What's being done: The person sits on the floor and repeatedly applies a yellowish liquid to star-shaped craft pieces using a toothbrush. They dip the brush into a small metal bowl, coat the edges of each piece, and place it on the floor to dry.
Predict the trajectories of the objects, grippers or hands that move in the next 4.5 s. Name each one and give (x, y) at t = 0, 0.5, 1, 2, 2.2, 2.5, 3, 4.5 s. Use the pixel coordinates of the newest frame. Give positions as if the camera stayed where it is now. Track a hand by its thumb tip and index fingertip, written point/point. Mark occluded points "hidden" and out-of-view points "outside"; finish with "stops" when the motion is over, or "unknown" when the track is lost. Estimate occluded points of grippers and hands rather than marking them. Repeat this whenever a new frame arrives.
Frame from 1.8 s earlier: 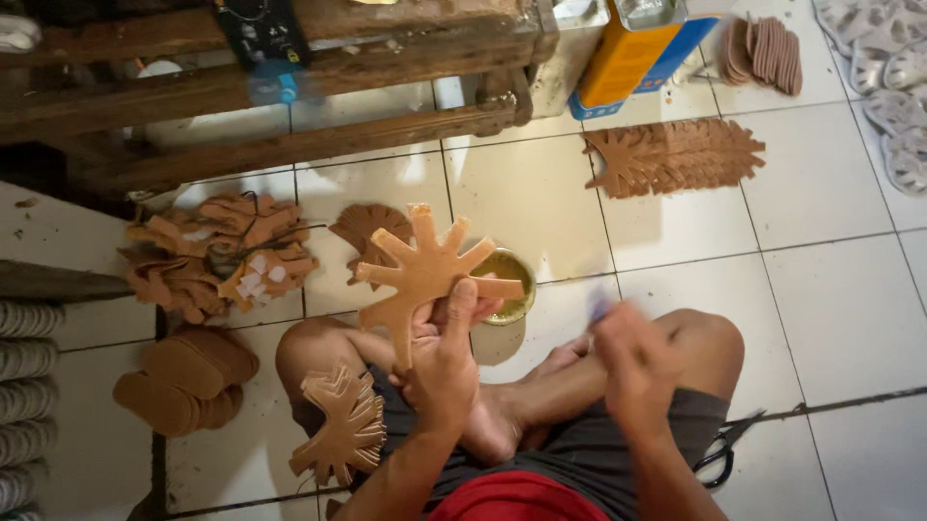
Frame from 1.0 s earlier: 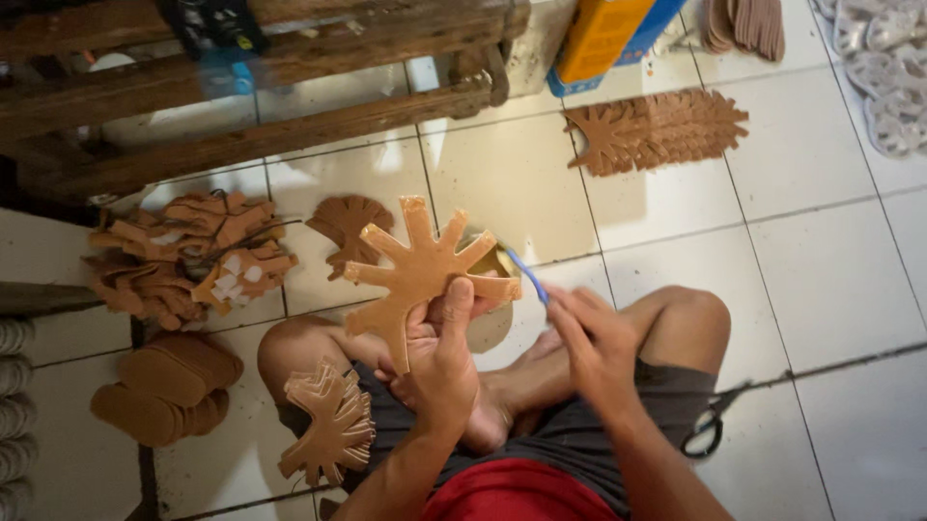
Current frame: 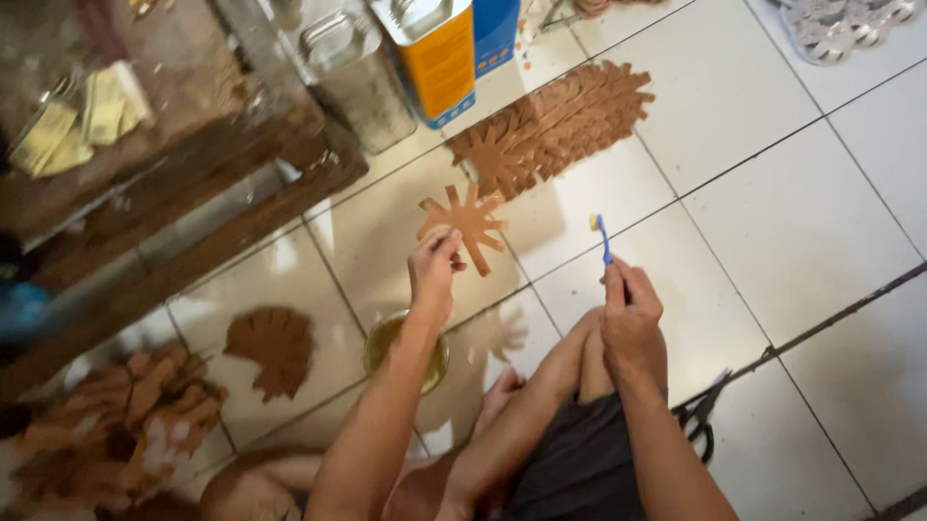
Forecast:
blue toothbrush: (604, 245) (589, 249) (583, 251) (581, 236) (559, 245) (432, 329) (557, 264) (446, 331)
tan star-shaped cutout: (465, 223) (467, 166) (472, 170) (471, 156) stops
left hand: (456, 234)/(460, 233) (461, 179)/(462, 183) (464, 184)/(464, 185) (231, 366)/(220, 355) (231, 475)/(213, 461) outside (260, 512)/(234, 504) (290, 304)/(279, 303)
right hand: (611, 270)/(609, 258) (598, 274)/(596, 261) (591, 275)/(593, 260) (596, 267)/(593, 255) (573, 265)/(571, 245) (455, 336)/(447, 325) (581, 278)/(589, 271) (471, 355)/(461, 336)

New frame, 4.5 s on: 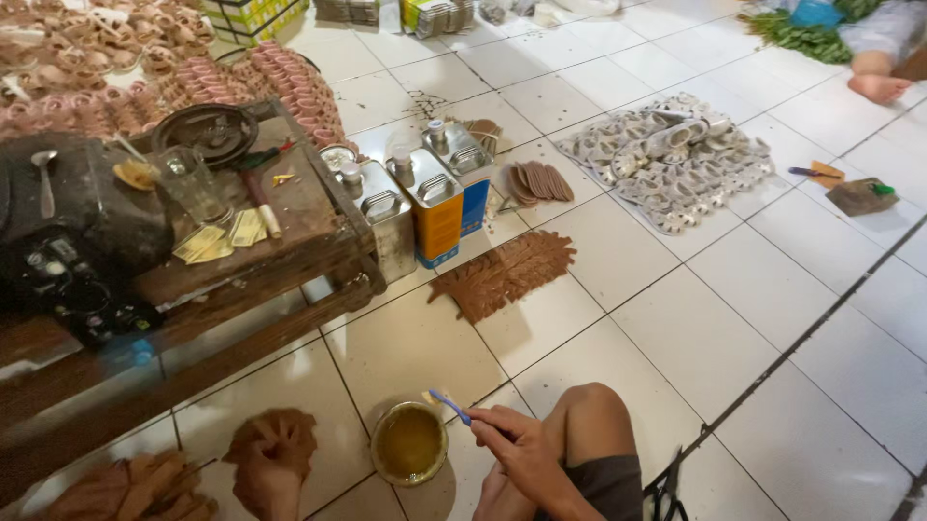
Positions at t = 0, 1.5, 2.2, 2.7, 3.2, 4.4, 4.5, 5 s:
blue toothbrush: (453, 407) (471, 393) (455, 465) (476, 435) (445, 474) (425, 448) (430, 442) (518, 417)
left hand: (291, 423)/(277, 426) outside/(379, 480) outside/(398, 490) outside/(399, 500) outside/(389, 497) outside outside outside/(408, 494)
right hand: (475, 425)/(465, 412) (494, 414)/(482, 398) (487, 471)/(465, 454) (504, 450)/(485, 432) (481, 487)/(460, 465) (437, 453)/(436, 449) (449, 448)/(443, 442) (547, 439)/(535, 419)

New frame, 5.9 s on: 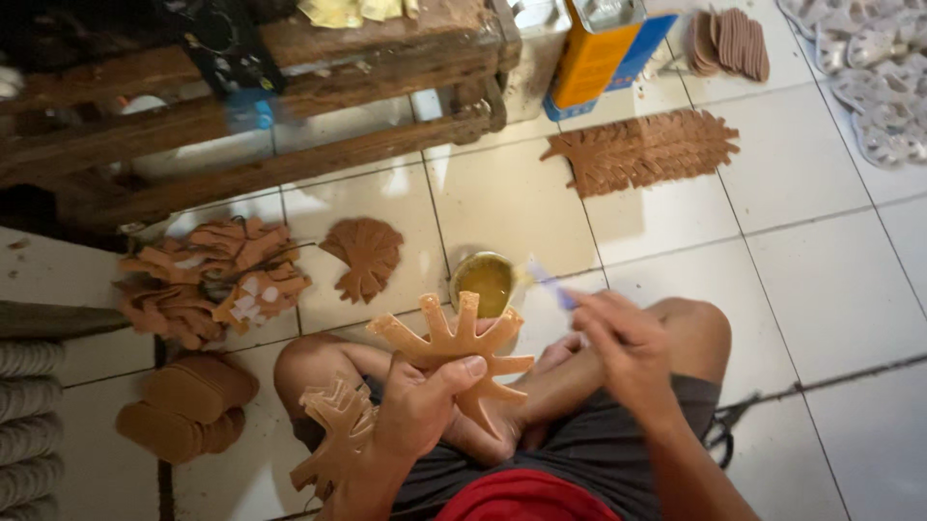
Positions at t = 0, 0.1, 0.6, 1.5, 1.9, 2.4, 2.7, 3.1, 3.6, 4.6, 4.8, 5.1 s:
blue toothbrush: (553, 288) (644, 261) (542, 308) (521, 306) (544, 295) (537, 298) (571, 310) (546, 314) (524, 265) (542, 299) (552, 288) (553, 301)
tan star-shaped cutout: (455, 350) (432, 339) (430, 343) (418, 321) (426, 314) (431, 316) (420, 299) (423, 303) (399, 307) (420, 280) (417, 282) (424, 276)
left hand: (471, 363)/(484, 327) (457, 349)/(462, 315) (458, 348)/(461, 309) (442, 323)/(439, 279) (445, 321)/(445, 278) (444, 324)/(439, 282) (448, 315)/(426, 265) (451, 316)/(436, 272) (414, 317)/(422, 290) (463, 290)/(443, 253) stops
right hand: (593, 315)/(582, 299) (654, 293)/(643, 273) (572, 336)/(562, 311) (546, 332)/(534, 306) (569, 324)/(558, 300) (568, 331)/(557, 306) (592, 336)/(584, 315) (565, 334)/(556, 308) (542, 292)/(538, 275) (562, 328)/(555, 301) (565, 319)/(558, 293) (571, 331)/(564, 304)

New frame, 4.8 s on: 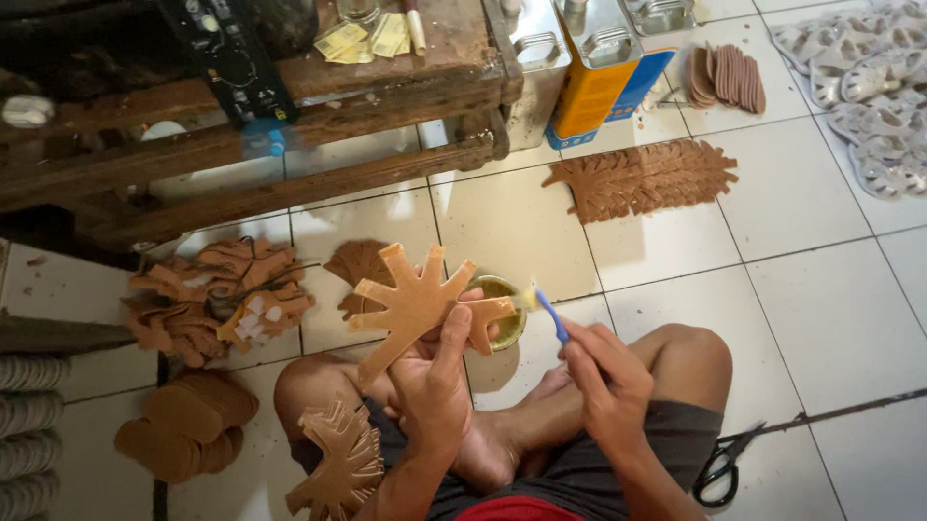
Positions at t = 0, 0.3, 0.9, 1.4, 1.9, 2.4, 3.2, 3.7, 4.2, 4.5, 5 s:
blue toothbrush: (552, 314) (553, 327) (724, 283) (695, 287) (675, 286) (667, 284) (666, 278) (663, 277) (524, 324) (496, 316) (683, 284)
tan star-shaped cutout: (419, 307) (426, 302) (453, 275) (544, 229) (567, 195) (565, 200) (569, 191) stops
left hand: (461, 313)/(447, 279) (465, 313)/(448, 279) (473, 297)/(474, 275) (515, 246)/(515, 245) (548, 200)/(550, 207) (545, 205)/(547, 214) (513, 231)/(511, 219) (351, 281)/(345, 268) (377, 306)/(360, 285) (341, 479)/(304, 459) (354, 490)/(326, 471)
right hand: (565, 345)/(558, 320) (570, 358)/(564, 330) (725, 306)/(719, 291) (693, 315)/(693, 302) (676, 311)/(679, 298) (668, 308)/(674, 294) (669, 301)/(674, 288) (674, 299)/(670, 295) (542, 338)/(537, 327) (511, 328)/(505, 321) (705, 312)/(699, 297)

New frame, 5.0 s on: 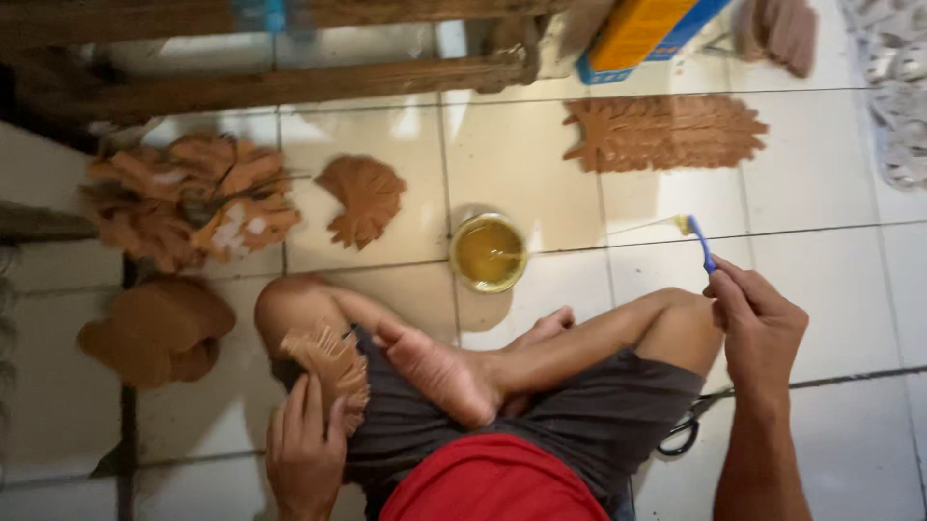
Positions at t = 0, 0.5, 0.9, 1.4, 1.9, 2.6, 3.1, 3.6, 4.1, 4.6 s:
blue toothbrush: (702, 246) (599, 253) (537, 250) (682, 243) (549, 275) (612, 251) (567, 287) (618, 241) (561, 277) (566, 254)
tan star-shaped cutout: (330, 369) (327, 394) (386, 349) (442, 318) (482, 337) (486, 319) (481, 330) (434, 285) (462, 302) (462, 305)
left hand: (338, 407)/(311, 386) (330, 406)/(320, 399) (371, 338)/(377, 327) (437, 303)/(445, 287) (482, 316)/(493, 280) (486, 315)/(495, 287) (475, 316)/(491, 288) (456, 310)/(468, 293) (491, 326)/(502, 293) (486, 324)/(495, 287)
right hand: (719, 277)/(715, 261) (620, 282)/(604, 264) (557, 275)/(553, 256) (692, 280)/(689, 263) (570, 306)/(564, 277) (622, 282)/(615, 257) (586, 313)/(576, 288) (633, 279)/(629, 255) (584, 309)/(577, 282) (599, 288)/(592, 265)

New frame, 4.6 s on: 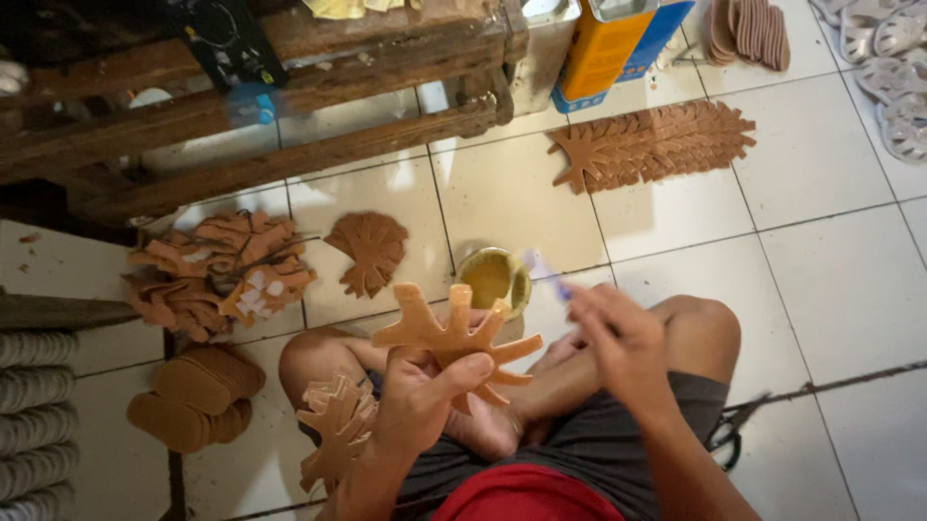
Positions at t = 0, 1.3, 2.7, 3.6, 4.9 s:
blue toothbrush: (552, 281) (537, 281) (543, 277) (555, 301) (541, 301)
tan star-shaped cutout: (455, 343) (415, 328) (437, 313) (437, 302) (425, 282)
left hand: (478, 359)/(484, 322) (417, 325)/(404, 313) (466, 320)/(457, 278) (462, 304)/(443, 260) (462, 284)/(479, 270)
right hand: (588, 310)/(578, 288) (559, 311)/(550, 290) (575, 312)/(570, 289) (575, 332)/(567, 306) (560, 332)/(554, 306)

